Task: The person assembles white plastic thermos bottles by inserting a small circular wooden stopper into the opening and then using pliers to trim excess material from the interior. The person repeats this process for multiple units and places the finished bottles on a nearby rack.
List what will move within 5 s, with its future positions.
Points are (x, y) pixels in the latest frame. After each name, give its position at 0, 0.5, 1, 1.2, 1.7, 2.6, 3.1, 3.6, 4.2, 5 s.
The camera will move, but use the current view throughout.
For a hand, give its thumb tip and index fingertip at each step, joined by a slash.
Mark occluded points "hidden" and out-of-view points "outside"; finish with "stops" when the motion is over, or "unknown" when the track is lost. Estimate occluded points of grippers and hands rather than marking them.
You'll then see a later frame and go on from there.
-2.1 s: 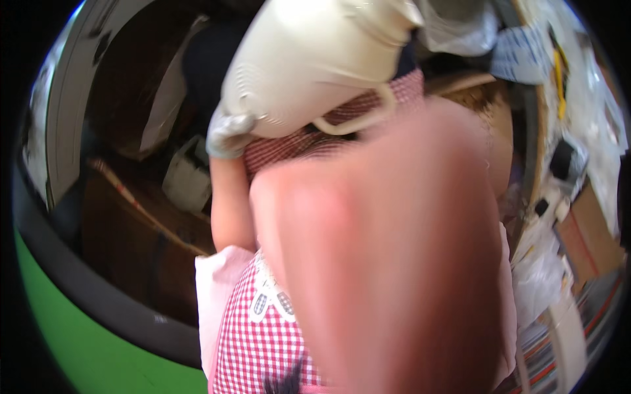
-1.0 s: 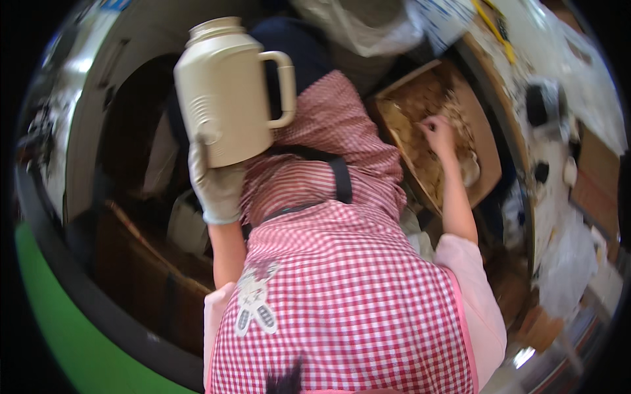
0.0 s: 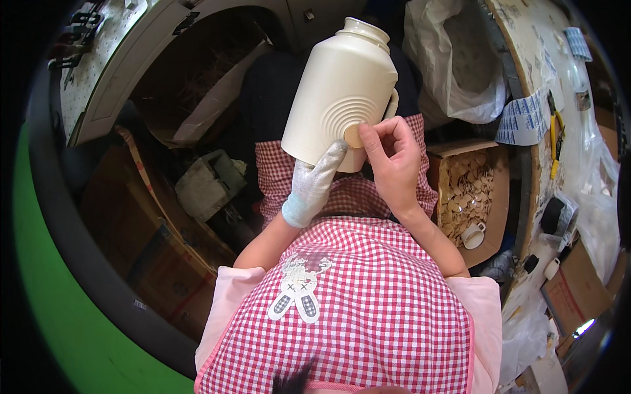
cream plastic thermos shell: (340, 97) (333, 101) (328, 95) (327, 99) (325, 99) (344, 103) (313, 94) (306, 96) (309, 99) (341, 103)
small round tan disc: (354, 135) (347, 136) (334, 125) (336, 132) (328, 133) (295, 111) (301, 106) (309, 101) (315, 107) (313, 133)
yellow and black trimming knife: (556, 158) (556, 158) (556, 158) (556, 158) (556, 158) (552, 121) (571, 143) (340, 123) (341, 128) (467, 108)
left hand: (337, 144)/(337, 124) (334, 137)/(327, 117) (323, 130)/(316, 105) (325, 132)/(317, 109) (321, 145)/(316, 115) (296, 118)/(294, 95) (276, 131)/(288, 105) (287, 121)/(299, 103) (296, 131)/(300, 110) (301, 151)/(304, 116)
right hand: (360, 129)/(367, 137) (353, 130)/(361, 139) (337, 120)/(370, 111) (336, 123)/(373, 116) (332, 126)/(370, 117) (555, 116)/(555, 114) (566, 133)/(567, 133) (353, 139)/(324, 104) (359, 151)/(325, 115) (501, 75)/(452, 50)

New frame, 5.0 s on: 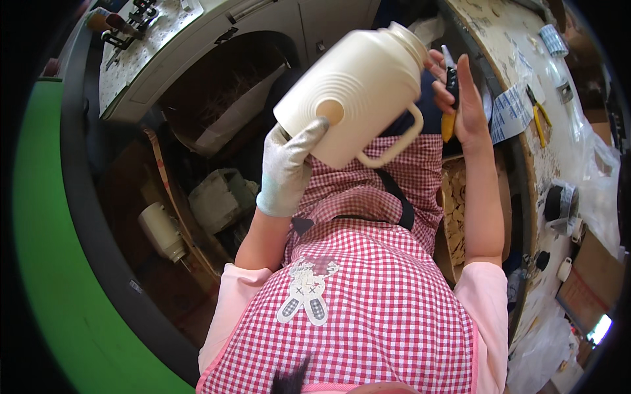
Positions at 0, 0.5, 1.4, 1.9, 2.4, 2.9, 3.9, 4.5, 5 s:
cream plastic thermos shell: (350, 96) (357, 73) (99, 20) (99, 25) hidden hidden (101, 21) stops
cream plastic thermos shell: (162, 231) (162, 231) (162, 231) (162, 231) (164, 229) (166, 227) (322, 145) (273, 102) (276, 141)
small round tan disc: (329, 111) (326, 96) hidden hidden hidden hidden hidden hidden hidden
yellow and black trimming knife: (450, 97) (440, 40) (397, 57) (393, 56) (408, 58) (350, 168) (348, 77) (394, 92) (325, 126)
thin cream plastic sprue: (185, 265) (185, 265) (185, 265) (185, 265) hidden hidden (308, 63) (212, 172) (297, 190)
left hand: (321, 119)/(321, 104) (283, 87)/(304, 82) unknown
right hand: (465, 57)/(431, 55) (428, 37)/(421, 32) (395, 67)/(400, 63) (391, 66)/(397, 63) (416, 67)/(427, 54) (363, 136)/(357, 122) (348, 89)/(336, 87) (404, 91)/(379, 83) (333, 140)/(345, 118)

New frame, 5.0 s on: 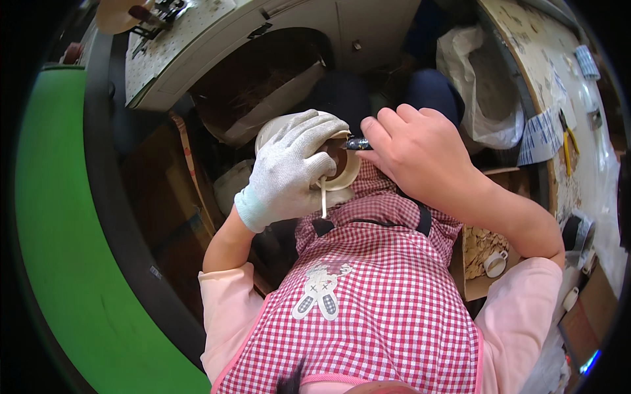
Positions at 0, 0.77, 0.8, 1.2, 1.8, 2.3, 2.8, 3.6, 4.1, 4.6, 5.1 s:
cream plastic thermos shell: (123, 12) (123, 12) (123, 12) (123, 12) (123, 12) (123, 12) (123, 12) (123, 12) (123, 12) (123, 12) outside
cream plastic thermos shell: (308, 153) (298, 158) (293, 156) (241, 79) (303, 116) (272, 84) (306, 76) (316, 144) (332, 114) (373, 97) (379, 123)
yellow and black trimming knife: (359, 144) (382, 204) (378, 201) (472, 140) (564, 123) (568, 151) stops
thin cream plastic sprue: (323, 195) (356, 212) (349, 207) hidden hidden hidden hidden hidden hidden hidden hidden
left hand: (345, 191)/(327, 170) (350, 188)/(349, 181) (345, 184)/(346, 177) (289, 103)/(242, 84) (237, 112)/(235, 124) (272, 127)/(242, 89) (296, 123)/(216, 79) (365, 174)/(324, 106) (357, 149)/(312, 80) (322, 114)/(347, 93) (352, 158)/(375, 130)
right hand: (365, 153)/(379, 133) (353, 189)/(371, 212) (347, 186)/(363, 210) (471, 106)/(458, 134) (562, 131)/(564, 125) (491, 111)/(493, 109) (492, 80)/(487, 80) (352, 167)/(329, 146) (392, 113)/(391, 110) (476, 48)/(476, 35) outside

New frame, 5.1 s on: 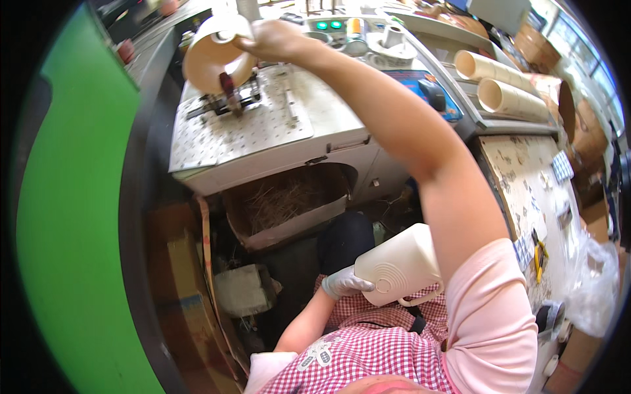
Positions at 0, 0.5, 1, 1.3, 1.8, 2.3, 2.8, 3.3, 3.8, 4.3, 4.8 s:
cream plastic thermos shell: (220, 54) (481, 54) (450, 69) hidden hidden hidden hidden hidden hidden hidden hidden
cream plastic thermos shell: (399, 264) (405, 272) (410, 268) (408, 273) (413, 262) (407, 255) (393, 254) stops
small round tan disc: hidden hidden hidden hidden hidden hidden hidden (464, 308) (403, 285) stops
left hand: (371, 288)/(388, 265) (365, 292)/(383, 272) (375, 293)/(386, 281) (376, 296)/(384, 282) (384, 284)/(392, 274) (372, 274)/(384, 260) (364, 276)/(374, 264) (380, 275)/(379, 262) (391, 279)/(389, 264) (394, 283)/(389, 270) (395, 283)/(388, 266)
right hand: (236, 51)/(258, 49) (490, 62)/(485, 66) (469, 55)/(472, 62) (447, 55)/(455, 56) (447, 57)/(450, 59) (481, 276)/(480, 271) (451, 301)/(457, 300) (465, 303)/(464, 303) (407, 281)/(407, 273) (407, 281)/(409, 278) (402, 279)/(408, 277)

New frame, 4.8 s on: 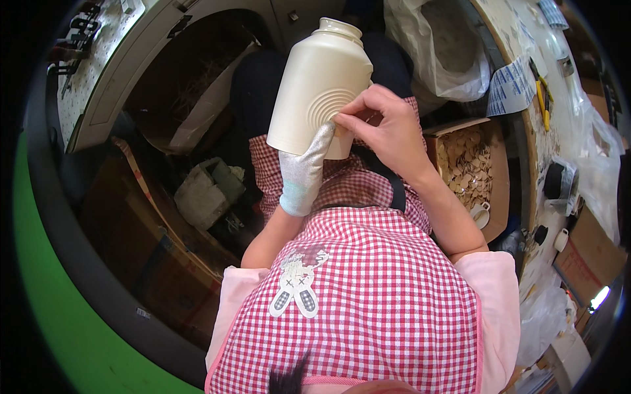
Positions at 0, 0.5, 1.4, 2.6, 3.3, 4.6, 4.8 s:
cream plastic thermos shell: (320, 92) (314, 94) (318, 81) (301, 98) (308, 83) (284, 75) (203, 60)
small round tan disc: (339, 125) (327, 122) (293, 104) (309, 104) (326, 94) (250, 123) (237, 97)
yellow and black trimming knife: (543, 103) (543, 103) (537, 78) (331, 120) (346, 101) (537, 116) (540, 130)
left hand: (330, 126)/(317, 105) (317, 122)/(307, 104) (295, 109)/(289, 88) (293, 126)/(298, 106) (316, 115)/(318, 107) (213, 123)/(219, 101) (168, 140)/(169, 121)
right hand: (340, 118)/(350, 113) (327, 116)/(356, 101) (537, 76)/(536, 77) (349, 131)/(317, 107) (354, 111)/(348, 100) (541, 103)/(548, 109) (539, 131)/(547, 136)

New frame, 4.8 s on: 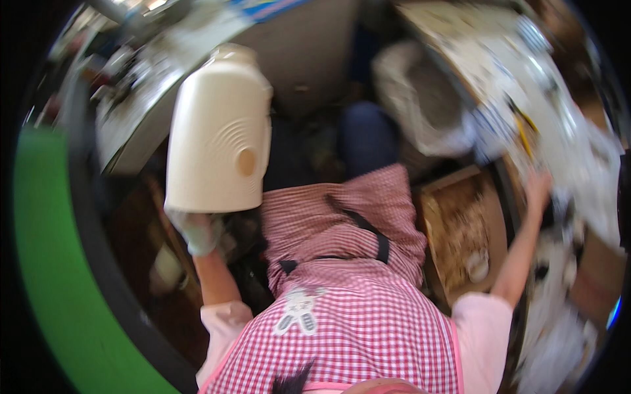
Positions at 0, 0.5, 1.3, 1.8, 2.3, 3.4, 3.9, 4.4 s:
cream plastic thermos shell: (219, 133) (71, 81) (93, 85) hidden hidden (94, 70) stops
cream plastic thermos shell: (166, 270) (166, 270) (166, 270) (166, 270) (166, 273) (324, 191) (306, 200) (245, 203)
yellow and black trimming knife: (528, 166) (538, 199) (538, 199) (538, 199) (538, 199) (538, 199) (534, 178) (485, 160)
left hand: (192, 186)/(193, 171) (58, 89)/(54, 97) (78, 90)/(81, 92) (122, 202)/(117, 197) (172, 234)/(162, 240) (262, 186)/(261, 166) (275, 214)/(263, 187) (265, 230)/(240, 205)
right hand: (532, 168)/(542, 170) (368, 145)/(367, 125) (362, 143)/(360, 126) (368, 143)/(366, 126) (384, 138)/(382, 127) (341, 169)/(334, 139) (537, 160)/(540, 161) (498, 142)/(482, 134)

